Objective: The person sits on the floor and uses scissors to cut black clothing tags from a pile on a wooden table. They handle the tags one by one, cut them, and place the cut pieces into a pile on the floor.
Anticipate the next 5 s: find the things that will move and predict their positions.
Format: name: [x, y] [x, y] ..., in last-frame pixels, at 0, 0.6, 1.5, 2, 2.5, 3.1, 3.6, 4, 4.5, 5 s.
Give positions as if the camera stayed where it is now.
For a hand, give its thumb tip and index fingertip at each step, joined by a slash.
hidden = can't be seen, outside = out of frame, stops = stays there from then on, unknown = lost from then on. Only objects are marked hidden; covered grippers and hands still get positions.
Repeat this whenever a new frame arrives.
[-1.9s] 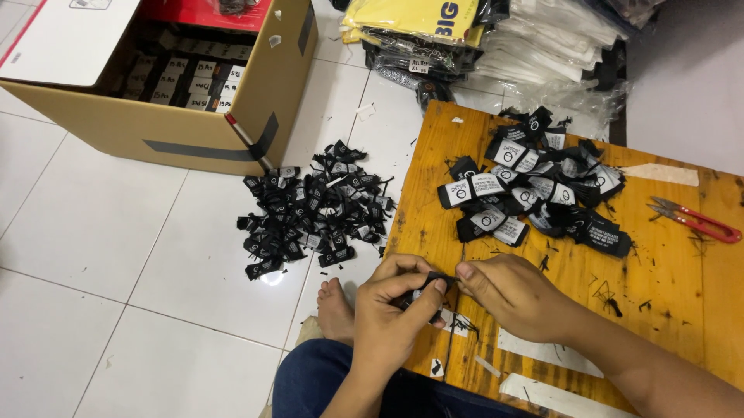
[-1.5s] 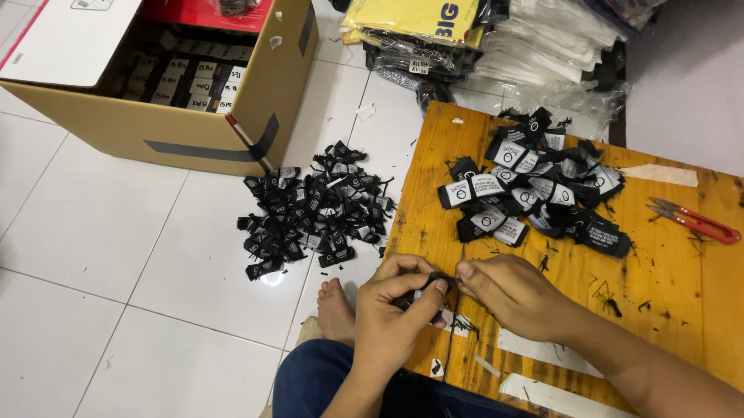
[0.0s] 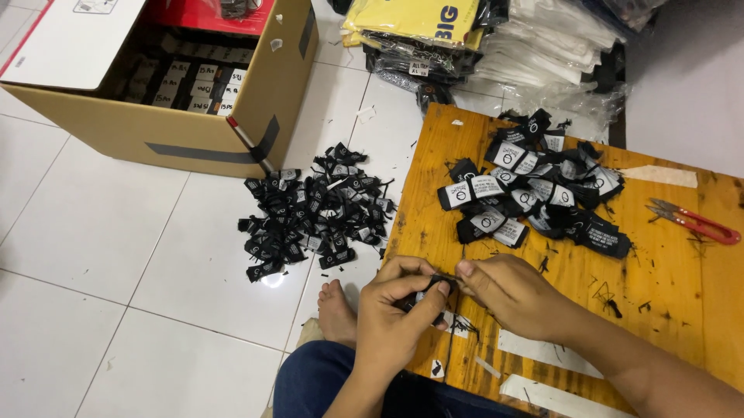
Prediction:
left hand: [448, 288]/[453, 285] [448, 289]/[454, 288] [438, 284]/[443, 281] [439, 283]/[443, 282] [439, 283]/[443, 285] [439, 283]/[443, 285] [438, 281]/[444, 287] stops

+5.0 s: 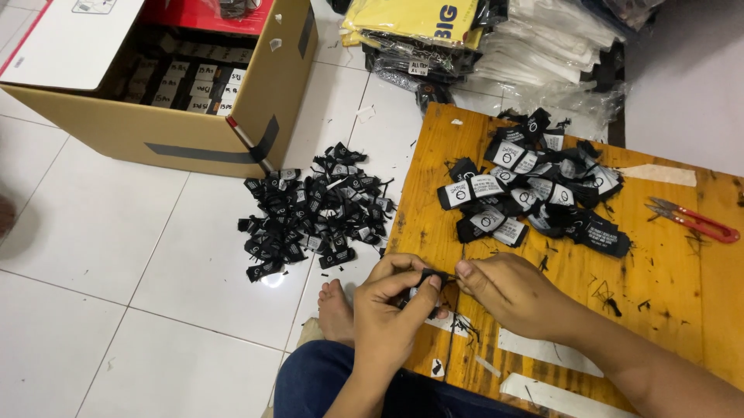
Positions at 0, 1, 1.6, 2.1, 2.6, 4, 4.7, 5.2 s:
black clothing tag with white label: [422, 286] [445, 302] [442, 301] [451, 278] [450, 288] [455, 264] [468, 276] [469, 291]
black thread snips: [455, 278] [501, 241] [489, 269] [504, 253] [508, 262] [502, 247] [527, 269] [526, 261]
left hand: [435, 278]/[441, 278] [429, 278]/[453, 281] [435, 270]/[446, 266] [456, 288]/[439, 241] [455, 295]/[434, 262] [454, 268]/[449, 267] [467, 274]/[462, 267] [469, 280]/[469, 279]
right hand: [459, 269]/[482, 305] [470, 249]/[464, 258] [452, 287]/[449, 274] [466, 279]/[467, 256] [466, 291]/[474, 273] [466, 262]/[462, 250] [474, 278]/[476, 276] [480, 279]/[480, 276]

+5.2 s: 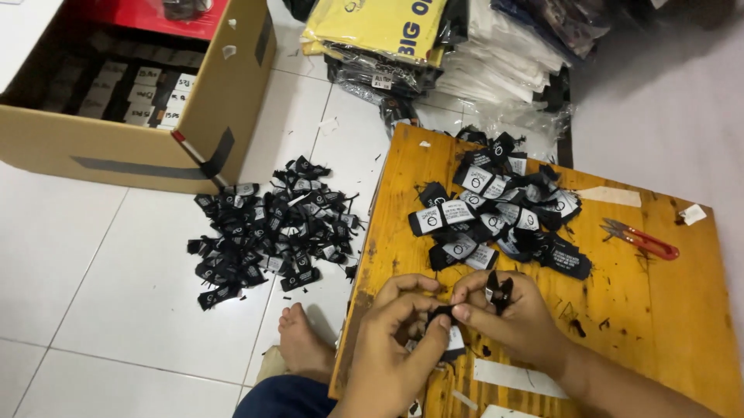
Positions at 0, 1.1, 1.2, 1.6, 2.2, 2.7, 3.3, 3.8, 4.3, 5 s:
black clothing tag with white label: [445, 326] [408, 317] stops
black thread snips: [499, 293] [449, 311] stops
left hand: [446, 319]/[445, 317] [423, 307]/[428, 306] [423, 308]/[426, 312] [424, 310]/[428, 321] stops
right hand: [454, 311]/[454, 309] [456, 300]/[460, 341] [455, 304]/[465, 346] [455, 309]/[465, 350] [450, 307]/[462, 350] [450, 308]/[464, 350] [453, 305]/[470, 351] stops

